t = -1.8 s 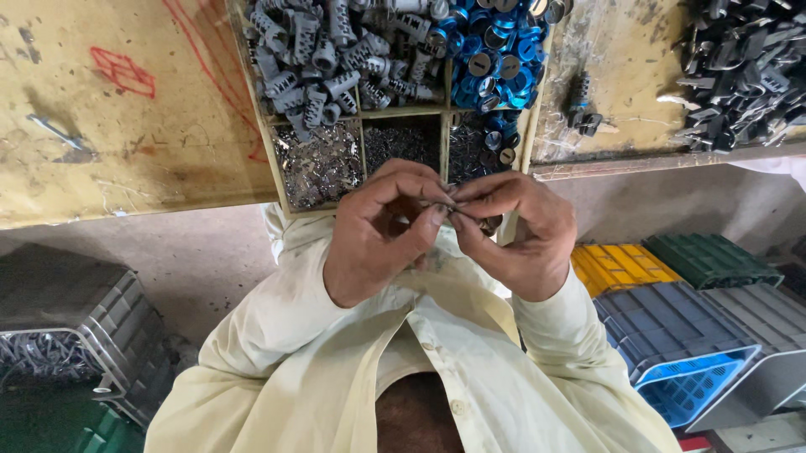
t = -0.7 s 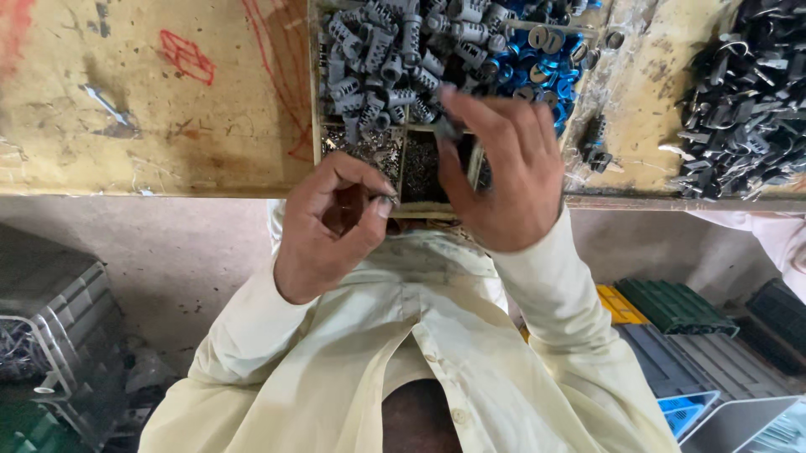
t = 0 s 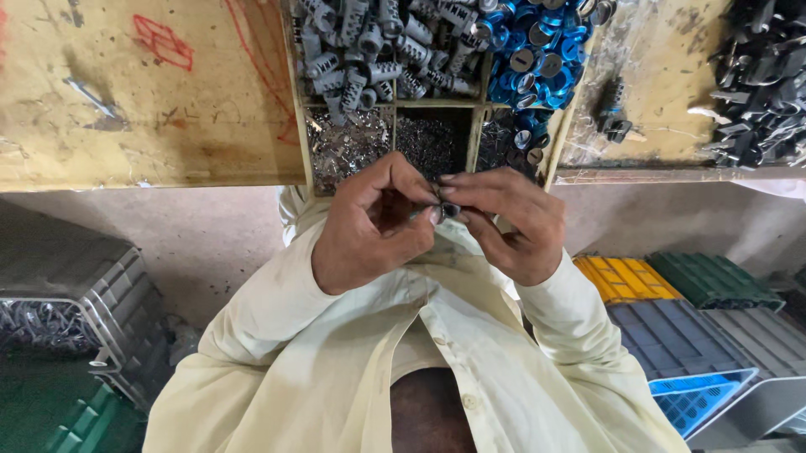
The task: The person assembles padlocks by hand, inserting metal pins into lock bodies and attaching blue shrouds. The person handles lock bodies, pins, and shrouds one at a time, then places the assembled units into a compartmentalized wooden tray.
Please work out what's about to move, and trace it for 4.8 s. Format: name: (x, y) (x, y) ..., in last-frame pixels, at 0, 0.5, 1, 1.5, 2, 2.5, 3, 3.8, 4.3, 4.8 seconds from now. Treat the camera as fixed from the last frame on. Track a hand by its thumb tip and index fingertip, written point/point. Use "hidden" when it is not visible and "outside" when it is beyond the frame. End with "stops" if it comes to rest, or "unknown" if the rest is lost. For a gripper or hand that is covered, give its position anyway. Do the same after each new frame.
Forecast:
grey lock cylinder: (448, 208) (446, 198) (462, 224) (465, 201) (497, 221) (480, 211) (483, 264) (492, 240) (456, 246) (436, 235)
blue lock cap: hidden hidden hidden hidden (507, 211) (484, 213) (489, 269) (502, 242) (485, 238) (460, 232)
black keys with a lock cylinder attached: (613, 116) (613, 116) (613, 116) (613, 116) (613, 116) (613, 116) (613, 116) (534, 227) (468, 211) (472, 215)
left hand: (432, 223)/(419, 206) (436, 217)/(423, 196) (450, 246)/(459, 206) (452, 219)/(465, 190) (484, 240)/(505, 201) (466, 228)/(480, 190) (475, 287)/(491, 254) (484, 249)/(491, 228) (448, 247)/(447, 229) (404, 283)/(402, 230)
right hand: (463, 211)/(454, 191) (462, 211)/(467, 194) (468, 228)/(484, 229) (505, 137)/(514, 124) (517, 215)/(532, 197) (502, 222)/(510, 208) (494, 266)/(499, 250) (544, 246)/(584, 222) (475, 257)/(518, 246) (475, 227)/(495, 188)

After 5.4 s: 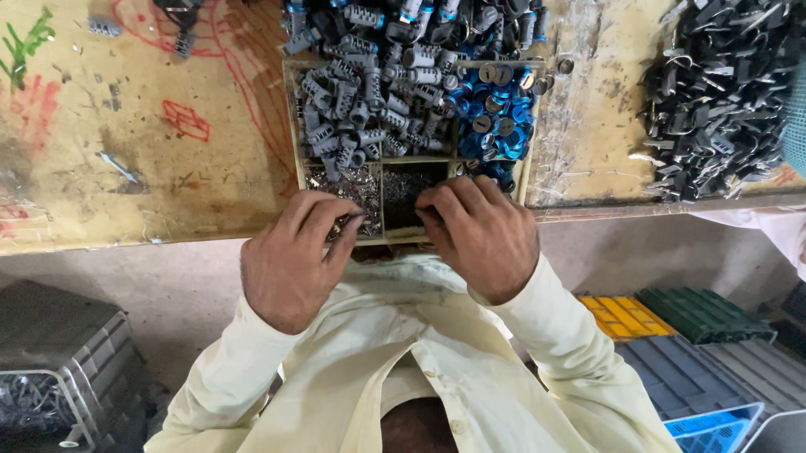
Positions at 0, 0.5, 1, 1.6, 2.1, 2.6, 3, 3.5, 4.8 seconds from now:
small metal lock insert: hidden hidden hidden (444, 234) (441, 234) (437, 235) (426, 232) (421, 238) (473, 242)
left hand: (357, 225)/(349, 213) (362, 231)/(363, 217) (385, 234)/(388, 215) (427, 240)/(437, 221) (426, 242)/(433, 226) (418, 239)/(427, 228) (417, 241)/(416, 221) (411, 246)/(413, 232) (466, 250)/(471, 222)
right hand: (423, 215)/(426, 203) (407, 218)/(407, 205) (423, 225)/(425, 212) (459, 236)/(459, 229) (458, 237)/(456, 234) (450, 240)/(449, 234) (437, 239)/(446, 231) (466, 206)/(463, 197) (503, 225)/(513, 216)

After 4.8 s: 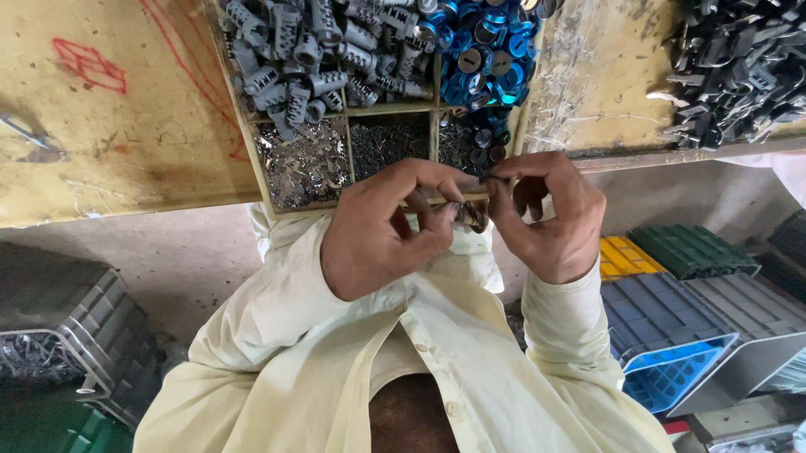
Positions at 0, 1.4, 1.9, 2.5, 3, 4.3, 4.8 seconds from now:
grey lock cylinder: hidden hidden hidden hidden (416, 215) (434, 257) (421, 211)
small metal lock insert: (458, 208) (399, 205) (315, 197) (362, 211) (393, 223) hidden hidden
left hand: (450, 217)/(456, 184) (390, 223)/(386, 204) (304, 214)/(306, 197) (354, 227)/(348, 207) (377, 236)/(375, 222) (420, 269)/(440, 241) (413, 235)/(423, 195)
right hand: (495, 182)/(507, 171) (418, 211)/(419, 211) (336, 140)/(330, 114) (341, 76)/(338, 28) (417, 226)/(435, 201) (428, 263)/(443, 268) (465, 152)/(475, 146)

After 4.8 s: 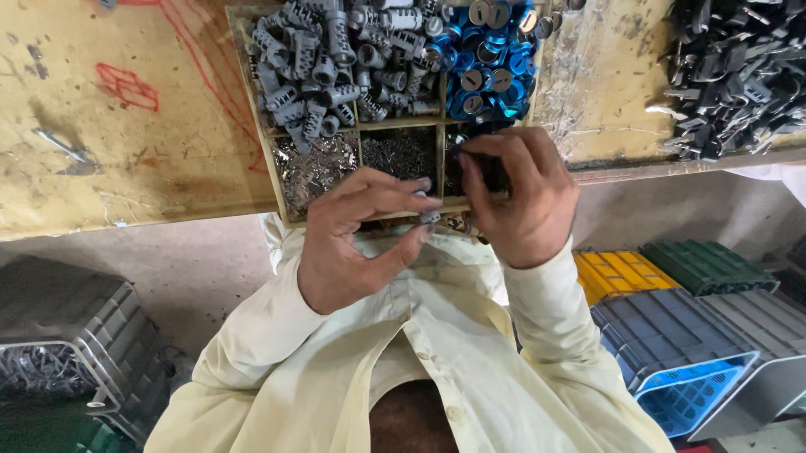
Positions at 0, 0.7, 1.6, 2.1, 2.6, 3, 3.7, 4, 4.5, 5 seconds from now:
grey lock cylinder: (428, 211) (447, 201) (454, 213) (463, 247) (465, 227) (460, 232) (491, 145) (534, 55) stops
blue lock cap: hidden (488, 154) (465, 210) (469, 250) (472, 232) (470, 236) hidden hidden hidden hidden
black-headed keys on a ring: hidden hidden hidden hidden (674, 153) (501, 231) (534, 138) (561, 70) (560, 92) (560, 92)
left hand: (420, 235)/(430, 196) (438, 221)/(453, 182) (436, 230)/(452, 194) (452, 270)/(470, 252) (462, 242)/(477, 217) (453, 247)/(470, 219) (356, 245)/(357, 188) (296, 191)/(284, 181) (306, 212)/(286, 189) (307, 207)/(301, 185)
right hand: (470, 157)/(478, 151) (497, 168)/(498, 152) (477, 217)/(491, 202) (483, 257)/(491, 240) (663, 138)/(699, 141) (529, 240)/(544, 221) (506, 148)/(517, 125) (548, 92)/(554, 72) (381, 187)/(384, 172) (381, 194)/(382, 185)

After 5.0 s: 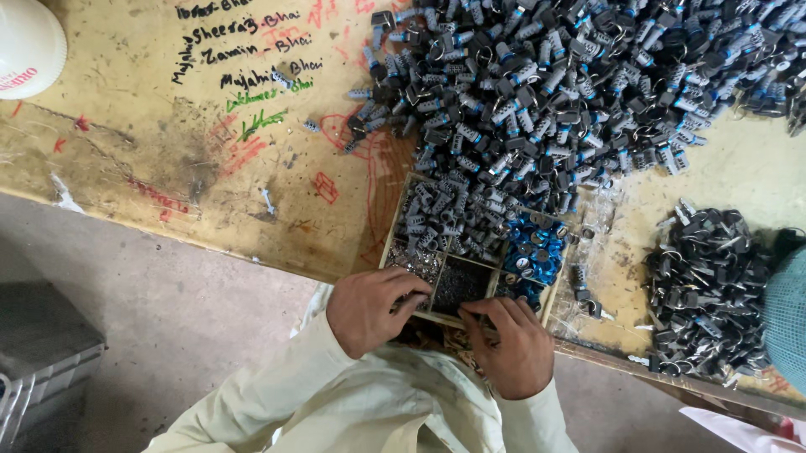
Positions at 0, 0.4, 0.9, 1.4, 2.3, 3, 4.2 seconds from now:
left hand: (422, 301)/(425, 286) (424, 299)/(428, 289) (464, 323)/(467, 310) (464, 317)/(475, 305) (457, 329)/(465, 318) (460, 327)/(462, 318) (475, 330)/(481, 320)
right hand: (467, 315)/(472, 308) (468, 319)/(474, 312) (474, 325)/(480, 314) (484, 326)/(488, 318) (476, 334)/(482, 324) (480, 335)/(485, 326) (503, 322)/(512, 313)

